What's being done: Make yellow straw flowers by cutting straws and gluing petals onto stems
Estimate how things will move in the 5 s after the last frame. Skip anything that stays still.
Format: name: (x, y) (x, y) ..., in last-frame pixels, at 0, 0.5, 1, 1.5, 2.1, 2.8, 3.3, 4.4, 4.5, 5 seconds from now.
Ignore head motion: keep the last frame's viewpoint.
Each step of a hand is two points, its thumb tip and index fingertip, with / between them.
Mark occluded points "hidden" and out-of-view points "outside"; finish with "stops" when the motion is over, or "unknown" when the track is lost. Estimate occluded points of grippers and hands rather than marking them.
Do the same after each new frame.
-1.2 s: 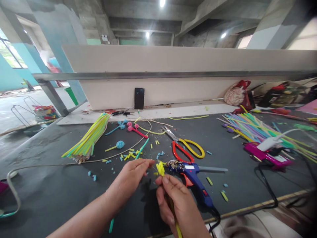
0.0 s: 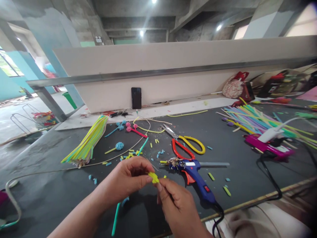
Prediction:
yellow pipe-cleaner flower with stem: (155, 178) (154, 182) (159, 178) (160, 179) (157, 183) (159, 181) (155, 186) (152, 184) stops
left hand: (154, 178)/(153, 174) (153, 180)/(151, 176) (153, 182)/(148, 176) (162, 188)/(156, 184) (161, 195)/(156, 184) (156, 182)/(153, 171) (149, 194)/(156, 174) (152, 186)/(152, 181) stops
right hand: (158, 184)/(158, 202) (159, 189)/(153, 196) (165, 186)/(156, 180) (170, 186)/(164, 186) (163, 190)/(163, 197) (163, 182)/(162, 180) (162, 185)/(161, 182) (151, 189)/(153, 192) (150, 187)/(154, 191) (154, 183)/(157, 185)

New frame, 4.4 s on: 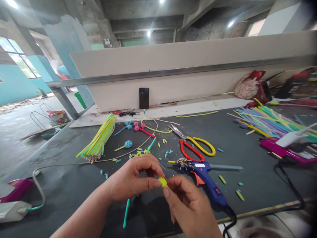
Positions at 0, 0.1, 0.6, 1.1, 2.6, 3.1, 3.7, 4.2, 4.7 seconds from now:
yellow pipe-cleaner flower with stem: (163, 182) (163, 182) (163, 183) (164, 183) (168, 189) (167, 184) stops
left hand: (164, 184)/(164, 180) (164, 184)/(163, 179) (163, 183)/(162, 179) (164, 188)/(167, 181) (165, 191)/(170, 188) (162, 187)/(169, 179) (167, 187)/(165, 182) (167, 188)/(165, 179) (164, 186)/(164, 180)
right hand: (162, 187)/(164, 190) (161, 186)/(164, 190) (165, 182)/(167, 184) (166, 182)/(169, 191) (168, 189)/(171, 190) (168, 186)/(173, 189) (169, 184)/(171, 182) (167, 185)/(169, 186) (166, 189)/(169, 186)

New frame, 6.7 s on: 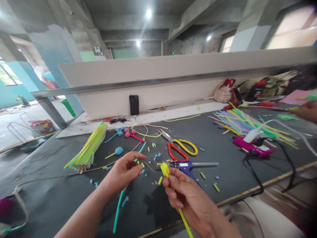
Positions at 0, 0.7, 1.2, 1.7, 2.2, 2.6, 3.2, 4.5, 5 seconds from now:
yellow pipe-cleaner flower with stem: (165, 171) (180, 167) (170, 168) (162, 173) (161, 176) (162, 175) (164, 174) (165, 173) (161, 164)
short yellow pipe-cleaner piece: (160, 180) (157, 177) (155, 175) hidden hidden hidden hidden hidden hidden
left hand: (143, 167)/(146, 159) (161, 179)/(161, 182) (157, 169)/(156, 169) (158, 173)/(157, 177) (156, 172)/(157, 176) (156, 172)/(157, 173) (164, 177)/(159, 178) (163, 174)/(161, 176) (166, 174)/(166, 182)
right hand: (167, 176)/(168, 174) (183, 172)/(181, 170) (175, 174)/(173, 172) (165, 175)/(164, 176) (163, 176)/(164, 180) (163, 176)/(166, 182) (167, 176)/(168, 180) (169, 177)/(168, 171) (163, 172)/(171, 166)

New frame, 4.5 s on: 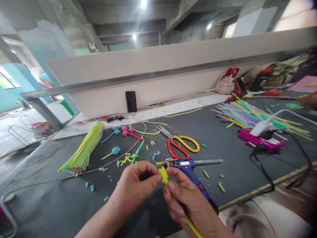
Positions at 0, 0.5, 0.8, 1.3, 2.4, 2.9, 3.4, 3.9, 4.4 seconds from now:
yellow pipe-cleaner flower with stem: (164, 176) (158, 166) (141, 172) (85, 156) (108, 158) (113, 159) stops
left hand: (161, 178)/(159, 180) (164, 178)/(164, 186) (140, 179)/(142, 188) (93, 160)/(92, 168) (106, 164)/(106, 162) (112, 163)/(113, 160) (112, 163)/(113, 162) (115, 163)/(115, 163) (116, 162)/(116, 165)
right hand: (168, 180)/(167, 173) (162, 175)/(171, 168) (141, 186)/(150, 181) (136, 235)/outside (121, 147)/(122, 147) (124, 155)/(119, 155) (122, 155)/(122, 161) (123, 155)/(122, 160) (121, 157)/(114, 153)

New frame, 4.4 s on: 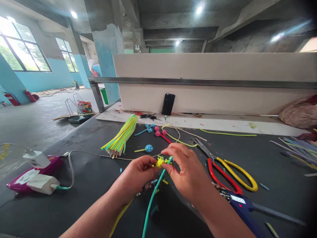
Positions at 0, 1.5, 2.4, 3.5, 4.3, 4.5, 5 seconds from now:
yellow pipe-cleaner flower with stem: (159, 163) (161, 169) (159, 170) (163, 171) (157, 158) (159, 159) (152, 152)
left hand: (165, 167)/(160, 169) (159, 168)/(160, 175) (163, 173)/(159, 182) (162, 170)/(160, 180) (161, 166)/(158, 174) (161, 170)/(157, 176) (155, 157)/(156, 155)
right hand: (166, 162)/(162, 155) (164, 172)/(157, 164) (160, 169)/(163, 171) (163, 175)/(163, 172) (160, 163)/(165, 163) (160, 164)/(165, 161) (160, 164)/(162, 160)

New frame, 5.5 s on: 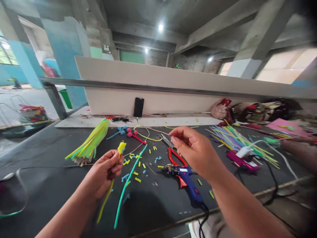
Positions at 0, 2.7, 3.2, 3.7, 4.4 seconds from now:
yellow pipe-cleaner flower with stem: (121, 149) (138, 163) (140, 164) (135, 159) (130, 156)
blue hot glue gun: (185, 176) hidden hidden (186, 175) (198, 183)
left hand: (122, 154)/(119, 159) (136, 167)/(132, 173) (137, 168)/(133, 174) (135, 165)/(131, 172) (129, 161)/(125, 169)

